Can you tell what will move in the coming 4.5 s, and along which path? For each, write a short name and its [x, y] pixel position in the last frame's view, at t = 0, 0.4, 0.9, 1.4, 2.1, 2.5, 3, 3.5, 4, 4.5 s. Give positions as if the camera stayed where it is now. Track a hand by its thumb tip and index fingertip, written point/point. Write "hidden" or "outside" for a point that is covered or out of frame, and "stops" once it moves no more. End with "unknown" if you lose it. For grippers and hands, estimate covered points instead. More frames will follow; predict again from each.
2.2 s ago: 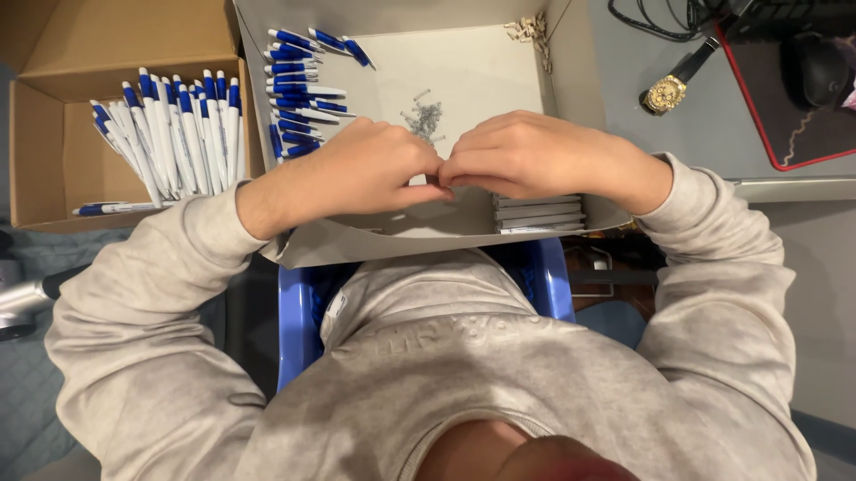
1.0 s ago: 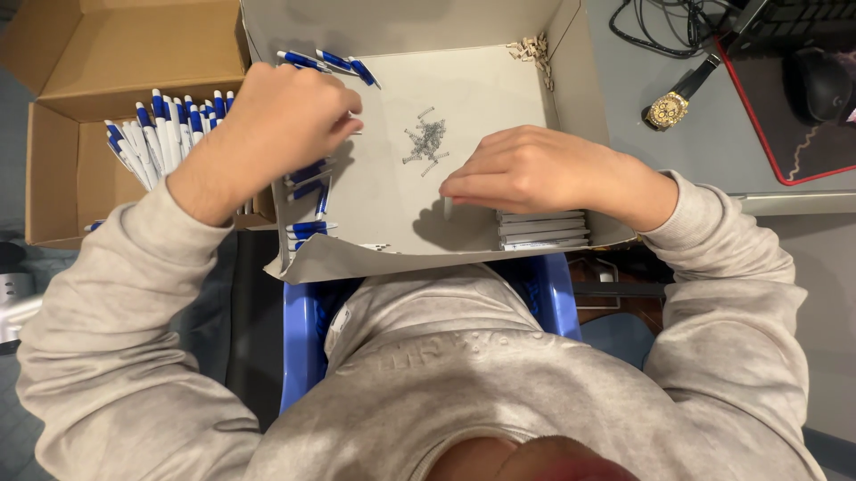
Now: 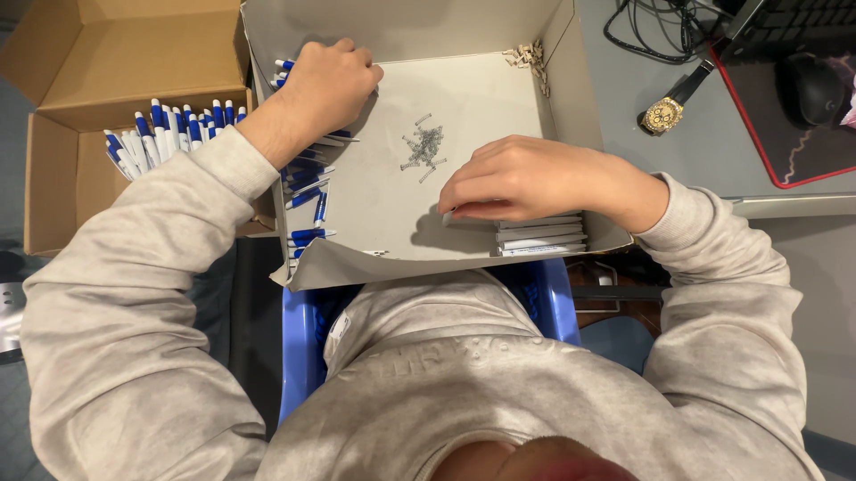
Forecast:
white pen barrel: [447, 218] [447, 217] [446, 215] [446, 212] hidden hidden [511, 159] [504, 176] [503, 180] [493, 186]
blue pen top with white clip: hidden hidden hidden hidden hidden [380, 80] [421, 157] [430, 180] [438, 187] [443, 193]
left hand: [343, 86]/[354, 88] [339, 86]/[355, 94] [341, 85]/[356, 97] [338, 87]/[355, 94] [354, 82]/[366, 86] [380, 87]/[372, 71] [412, 169]/[435, 145] [430, 190]/[439, 165] [447, 199]/[442, 179] [445, 199]/[445, 188]
right hand: [456, 217]/[445, 213] [456, 219]/[442, 213] [459, 215]/[430, 204] [458, 206]/[429, 200] [461, 166]/[432, 168] [463, 159]/[435, 152] [475, 166]/[458, 155] [468, 188]/[455, 171] [458, 198]/[462, 176] [458, 207]/[471, 171]

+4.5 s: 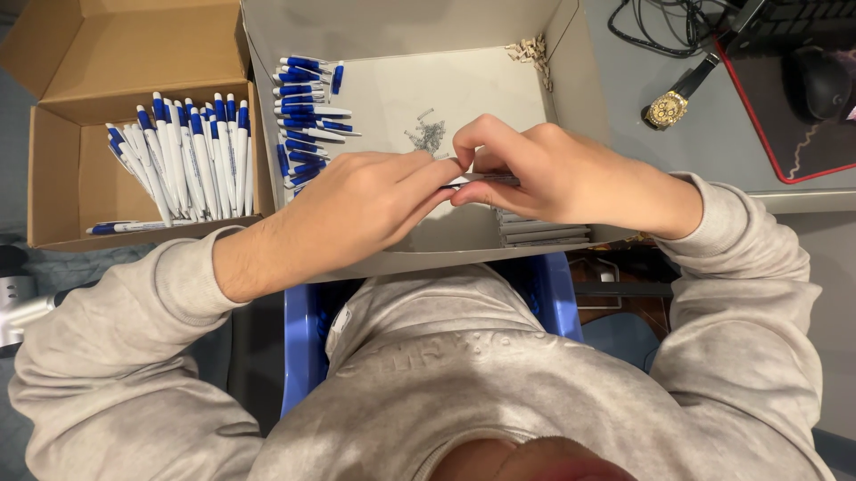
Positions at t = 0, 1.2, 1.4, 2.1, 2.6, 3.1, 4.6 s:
white pen barrel: [498, 179] [491, 200] [489, 201] [500, 199] [496, 201] [499, 203] [496, 218]
blue pen top with white clip: [447, 184] [400, 207] [403, 209] [417, 213] [415, 213] [418, 216] [409, 228]
left hand: [448, 192]/[449, 180] [406, 212]/[426, 181] [419, 216]/[434, 183] [445, 217]/[454, 191] [445, 215]/[452, 192] [453, 221]/[459, 194] [454, 224]/[458, 215]
right hand: [462, 200]/[475, 163] [538, 195]/[529, 189] [542, 189]/[527, 190] [552, 178]/[533, 185] [548, 180]/[532, 197] [550, 185]/[540, 213] [515, 215]/[517, 232]

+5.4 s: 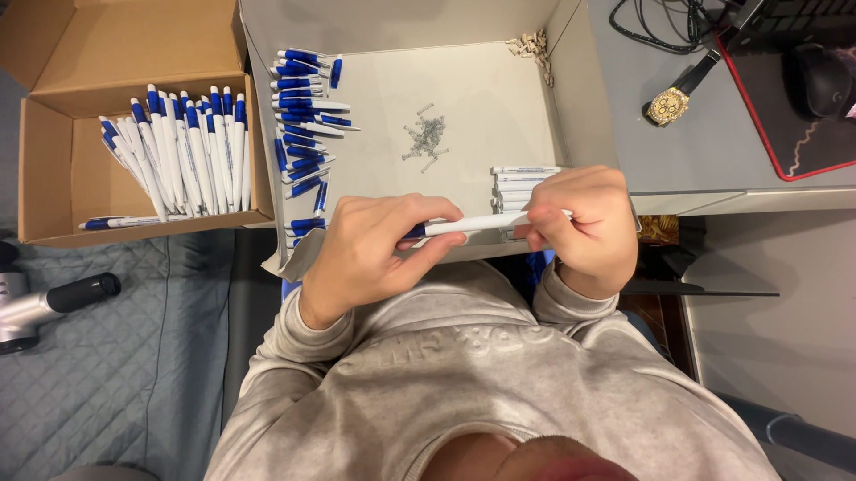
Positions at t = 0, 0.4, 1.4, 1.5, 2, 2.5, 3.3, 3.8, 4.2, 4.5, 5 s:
blue pen top with white clip: [413, 231] [397, 219] [405, 226] [407, 227] [413, 233] [393, 224] [404, 234] [410, 240] [398, 228] [397, 230] [395, 222]
left hand: [457, 230]/[462, 214] [444, 211]/[442, 209] [458, 221]/[458, 209] [465, 230]/[461, 207] [464, 229]/[466, 215] [441, 210]/[436, 227] [468, 235]/[456, 224] [465, 232]/[470, 222] [454, 222]/[455, 214] [454, 222]/[451, 215] [450, 221]/[452, 204]
right hand: [531, 201]/[541, 248] [502, 215]/[505, 179] [514, 218]/[513, 251] [516, 216]/[521, 255] [548, 201]/[538, 253] [494, 218]/[492, 206] [499, 227]/[489, 233] [506, 227]/[500, 235] [490, 223]/[492, 179] [492, 211]/[491, 183] [492, 217]/[490, 217]

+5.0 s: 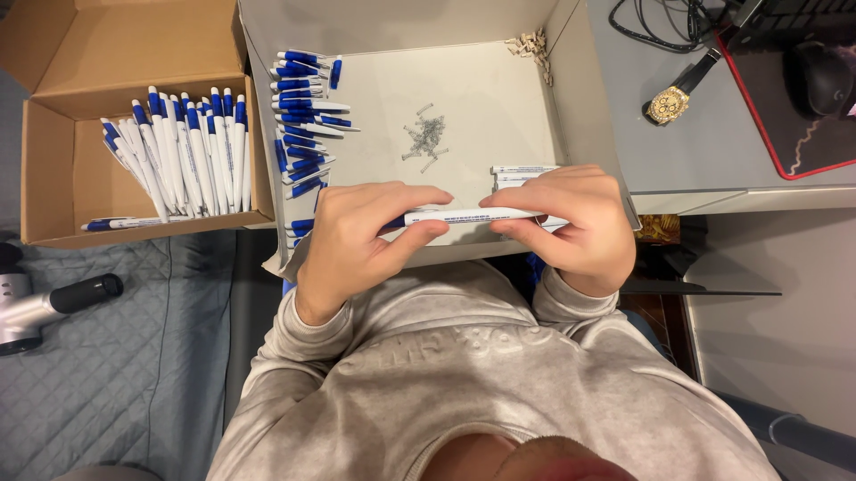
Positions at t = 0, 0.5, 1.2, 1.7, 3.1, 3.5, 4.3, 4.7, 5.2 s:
white pen barrel: [481, 215] [485, 222] [498, 205] [504, 230] [500, 210] [498, 214] [505, 235] [520, 255] [510, 250]
blue pen top with white clip: [395, 222] [400, 220] [403, 205] [407, 242] [407, 214] [406, 215] [408, 232] [416, 244] [417, 244]
left hand: [449, 221]/[451, 204] [431, 214]/[455, 196] [428, 204]/[432, 169] [395, 257]/[440, 231] [440, 222]/[434, 201] [439, 223]/[433, 203] [445, 232]/[446, 208] [449, 243]/[456, 246] [454, 242]/[460, 228]
right hand: [492, 216]/[489, 216] [510, 224]/[511, 235] [524, 211]/[512, 215] [527, 232]/[506, 216] [523, 214]/[510, 205] [526, 219]/[518, 220] [539, 241]/[537, 247] [543, 267]/[538, 263] [537, 253]/[520, 259]

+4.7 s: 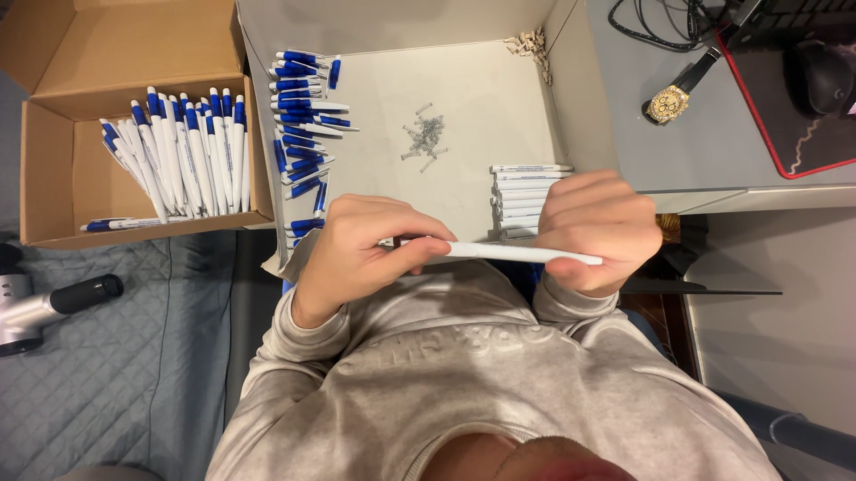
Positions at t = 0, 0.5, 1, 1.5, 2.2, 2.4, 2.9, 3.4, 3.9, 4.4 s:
white pen barrel: [519, 254] [509, 249] [479, 229] [380, 189] [113, 197] [106, 112] [149, 106] [174, 114] [180, 135] [180, 135]
blue pen top with white clip: [415, 243] [416, 244] [384, 223] [262, 197] [18, 153] [88, 72] [144, 81] [164, 85] [170, 99] [170, 99]
left hand: [448, 243]/[455, 245] [453, 241]/[459, 228] [423, 231]/[412, 208] [296, 197]/[259, 181] [6, 156]/[43, 160] [107, 106]/[17, 43] [155, 128]/[167, 103] [190, 122]/[181, 104] [273, 110]/[276, 85] [365, 186]/[354, 181]
right hand: [543, 266]/[537, 262] [536, 252]/[520, 258] [523, 238]/[511, 242] [506, 207]/[488, 219] [606, 187]/[543, 150] [599, 186]/[541, 156] [538, 191]/[521, 161] [530, 198]/[514, 165] stops

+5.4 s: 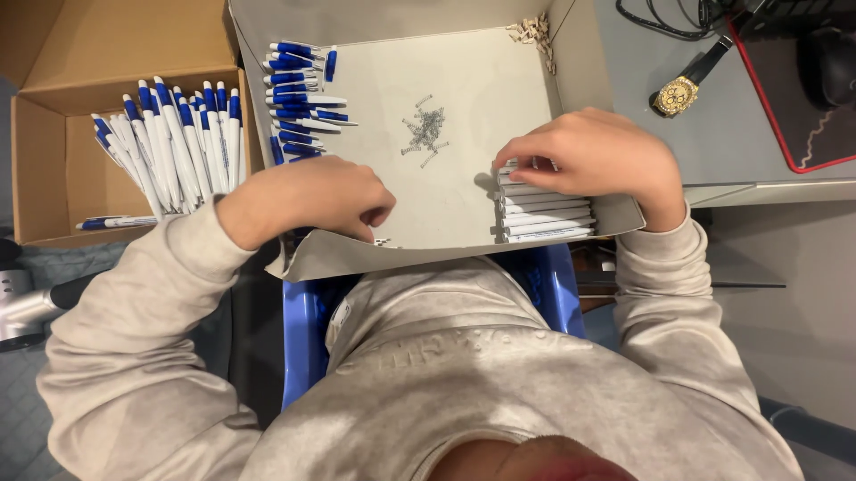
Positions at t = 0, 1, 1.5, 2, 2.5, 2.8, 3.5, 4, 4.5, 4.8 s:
left hand: [365, 240]/[364, 227] [372, 236]/[364, 235] [408, 156]/[408, 152] [419, 111]/[410, 113] [407, 117]/[399, 125] [404, 120]/[403, 127] [394, 123]/[406, 121] [398, 122]/[407, 118] [395, 116]/[409, 116] [391, 107]/[411, 103]
right hand: [519, 175]/[513, 172] [533, 167]/[531, 167] [531, 167]/[536, 166] [534, 155]/[531, 165] [529, 160]/[534, 174] stops

